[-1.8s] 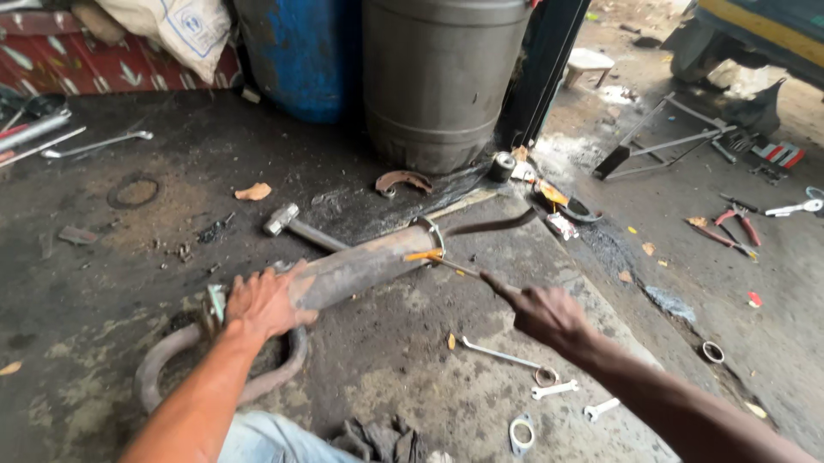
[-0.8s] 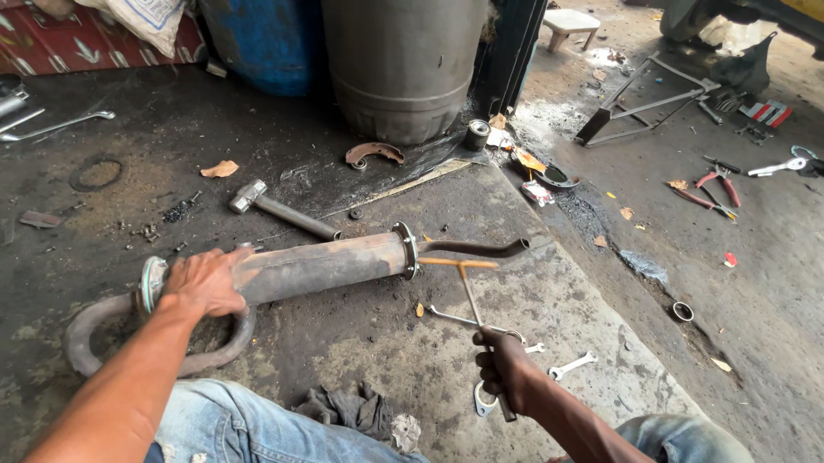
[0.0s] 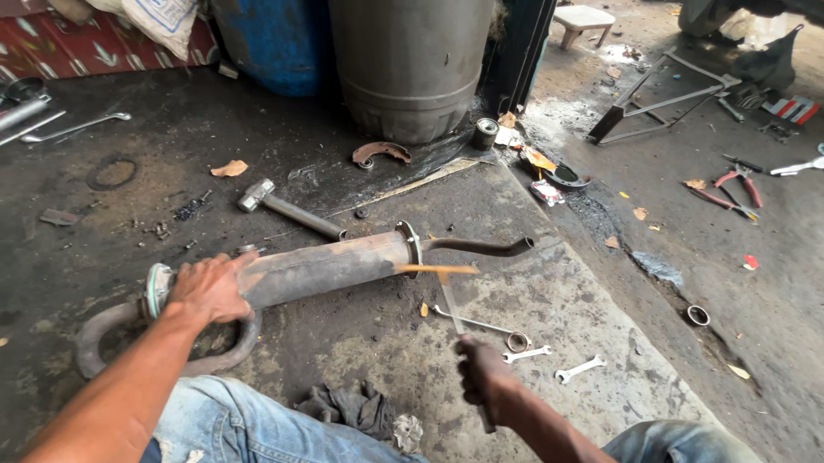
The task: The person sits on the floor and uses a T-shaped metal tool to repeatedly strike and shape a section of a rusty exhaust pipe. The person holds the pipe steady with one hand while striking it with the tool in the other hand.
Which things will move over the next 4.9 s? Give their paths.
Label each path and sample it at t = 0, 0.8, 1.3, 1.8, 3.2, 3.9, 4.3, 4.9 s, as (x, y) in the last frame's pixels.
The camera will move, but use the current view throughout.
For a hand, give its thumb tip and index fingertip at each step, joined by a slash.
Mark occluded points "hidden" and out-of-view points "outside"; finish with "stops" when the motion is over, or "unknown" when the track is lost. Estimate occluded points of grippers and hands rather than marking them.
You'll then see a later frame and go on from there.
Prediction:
rusty exhaust muffler with curved pipe: (290, 275) (288, 277) (289, 282) (284, 286) (280, 285) stops
T-handle socket wrench: (460, 329) (470, 326) (485, 324) (505, 333) (469, 293) (516, 260) (541, 244) (512, 259)
left hand: (242, 316)/(251, 250) (249, 319)/(252, 253) (248, 324)/(250, 259) (245, 328)/(249, 263) (238, 330)/(243, 262) stops
right hand: (472, 341)/(468, 356) (476, 340)/(470, 350) (489, 335)/(481, 348) (497, 341)/(495, 350) (475, 304)/(466, 322) (510, 277)/(507, 293) (512, 266)/(512, 282) (503, 272)/(503, 287)

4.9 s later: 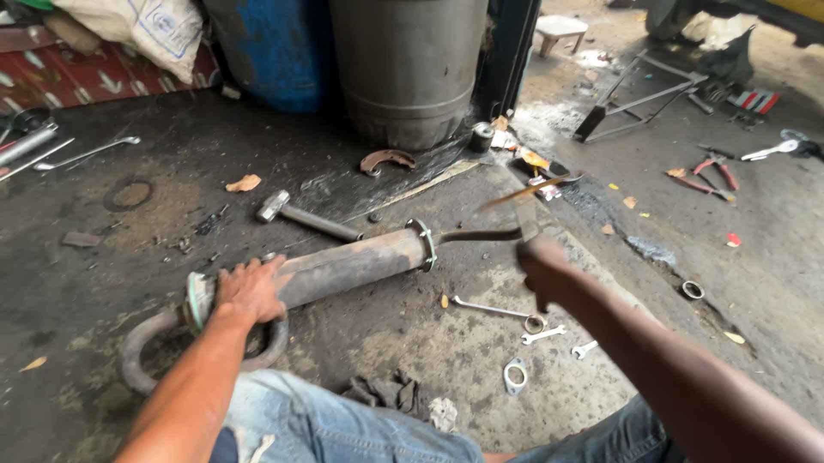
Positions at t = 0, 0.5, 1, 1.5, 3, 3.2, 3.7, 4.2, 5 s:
rusty exhaust muffler with curved pipe: (313, 277) (314, 276) (311, 273) (306, 261) (302, 253) stops
T-handle socket wrench: (529, 237) (491, 270) (517, 270) (479, 285) (415, 252) (437, 245) (417, 267) (495, 232) (474, 255)
left hand: (282, 314)/(279, 257) (281, 317)/(280, 258) (277, 313)/(281, 271) (269, 286)/(275, 269) (286, 285)/(277, 251) (288, 283)/(278, 246) (289, 282)/(281, 237) stops
right hand: (522, 249)/(523, 262) (494, 274)/(497, 285) (525, 287)/(527, 298) (502, 294)/(501, 296) (442, 266)/(448, 262) (454, 265)/(457, 258) (450, 280)/(461, 279) (504, 249)/(499, 260) (486, 263)/(478, 272)

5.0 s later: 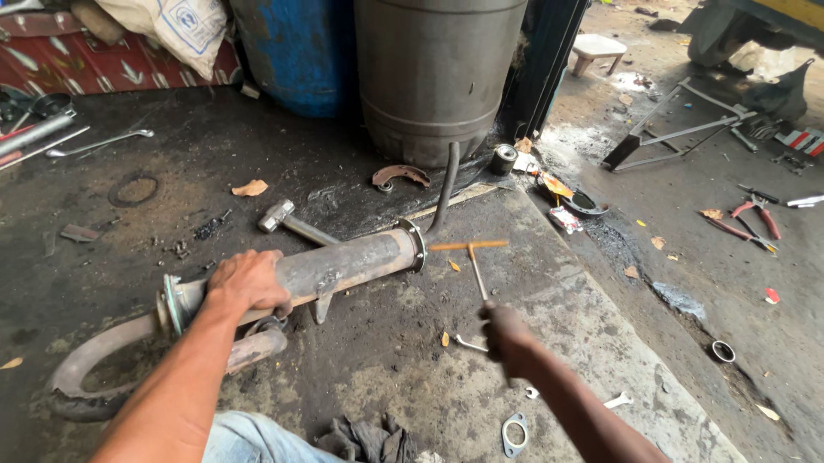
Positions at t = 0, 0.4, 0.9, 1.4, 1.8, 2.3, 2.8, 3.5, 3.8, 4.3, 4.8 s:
rusty exhaust muffler with curved pipe: (300, 277) (300, 275) (297, 277) (295, 277) (298, 277) (294, 277) (292, 277) (324, 348) (316, 357) (312, 344) (308, 345)
T-handle socket wrench: (484, 295) (484, 285) (546, 286) (471, 292) (539, 278) (474, 291) (509, 281) (564, 311) (540, 318) (527, 364) (609, 349)
left hand: (279, 313)/(278, 256) (281, 314)/(275, 260) (279, 314)/(272, 260) (282, 312)/(272, 261) (281, 313)/(274, 259) (281, 314)/(271, 263) (275, 314)/(264, 266) (273, 362)/(289, 346) (312, 362)/(324, 308) (368, 361)/(363, 303) (367, 366)/(364, 300)
right hand: (497, 306)/(487, 314) (497, 300)/(487, 309) (520, 295)/(513, 300) (470, 317)/(464, 333) (507, 294)/(495, 302) (490, 298)/(483, 312) (512, 302)/(504, 315) (566, 324)/(557, 341) (545, 326)/(535, 344) (540, 378)/(527, 397) (594, 375)/(574, 386)

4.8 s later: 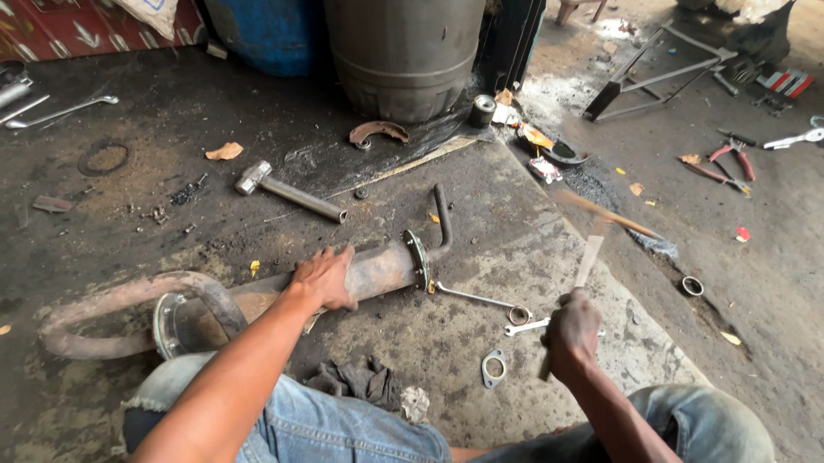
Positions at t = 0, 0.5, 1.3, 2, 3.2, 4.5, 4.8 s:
T-handle socket wrench: (581, 280) (497, 292) (498, 295) (519, 289) (519, 296) (564, 329) (525, 337)
right hand: (566, 305)/(548, 317) (513, 307)/(509, 334) (524, 300)/(515, 324) (532, 294)/(527, 319) (516, 329)/(512, 338) (550, 342)/(532, 363) (523, 349)/(514, 364)

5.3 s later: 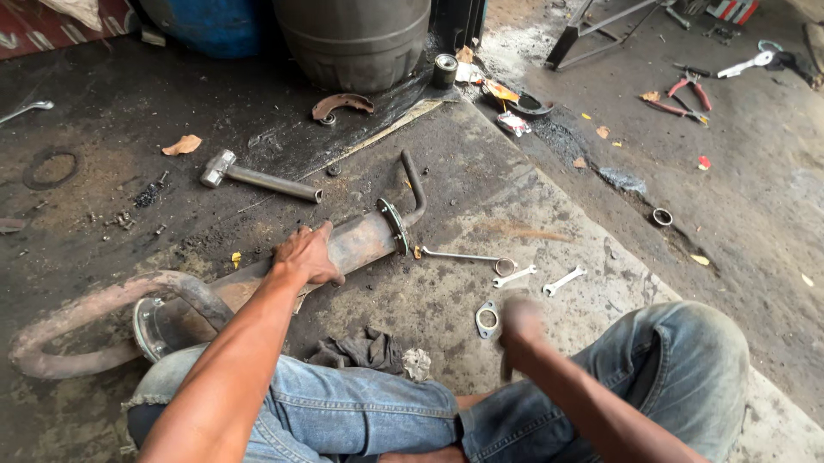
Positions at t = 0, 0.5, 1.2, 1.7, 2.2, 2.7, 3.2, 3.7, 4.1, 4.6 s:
T-handle socket wrench: (524, 286) (530, 284) (541, 282) (495, 296) (465, 307) (519, 260) (501, 251) stops
dark grey rag: (359, 352) (359, 352) (359, 352) (359, 352) (359, 352) (359, 352) (359, 352) (404, 234) (373, 218) (385, 205)
right hand: (528, 286)/(518, 306) (525, 282)/(519, 308) (515, 293)/(510, 317) (498, 303)/(491, 324) (469, 310)/(476, 330) (512, 274)/(509, 290) (443, 327)/(421, 290) (419, 236)/(406, 223) (369, 215)/(386, 214) (384, 204)/(390, 191)

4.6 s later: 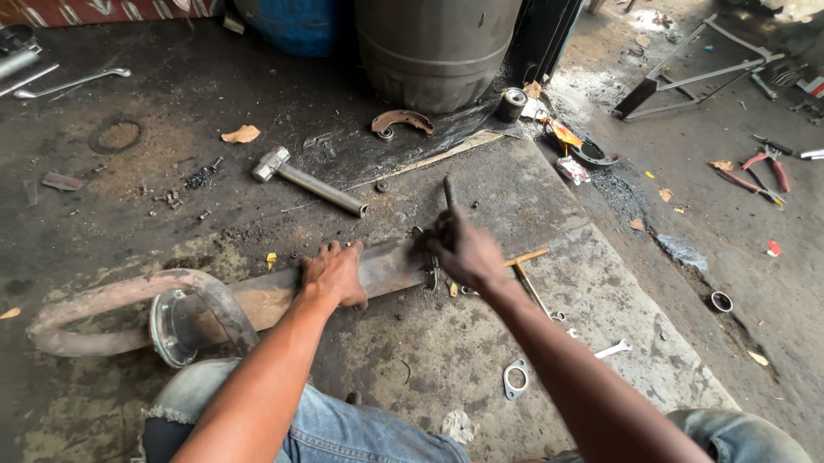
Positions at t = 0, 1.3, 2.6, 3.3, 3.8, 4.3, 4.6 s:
rusty exhaust muffler with curved pipe: (299, 292) (299, 301) (281, 290) (280, 280) (283, 282) (274, 279) (276, 279)
T-handle socket wrench: (545, 310) (560, 315) (560, 319) (555, 319) (550, 314) (559, 284) (550, 279)
dark grey rag: (434, 244) (519, 367) stops
left hand: (363, 307)/(357, 247) (353, 318)/(356, 255) (272, 244)/(223, 258) (348, 257)/(338, 243) (383, 244)/(350, 218) (373, 242)/(347, 255) (373, 241)/(349, 251)
right hand: (434, 244)/(442, 231) (513, 334)/(517, 315) (514, 312)/(520, 304) (555, 321)/(571, 326) (556, 320)/(563, 324) (560, 290)/(556, 281) (557, 290)/(547, 273)

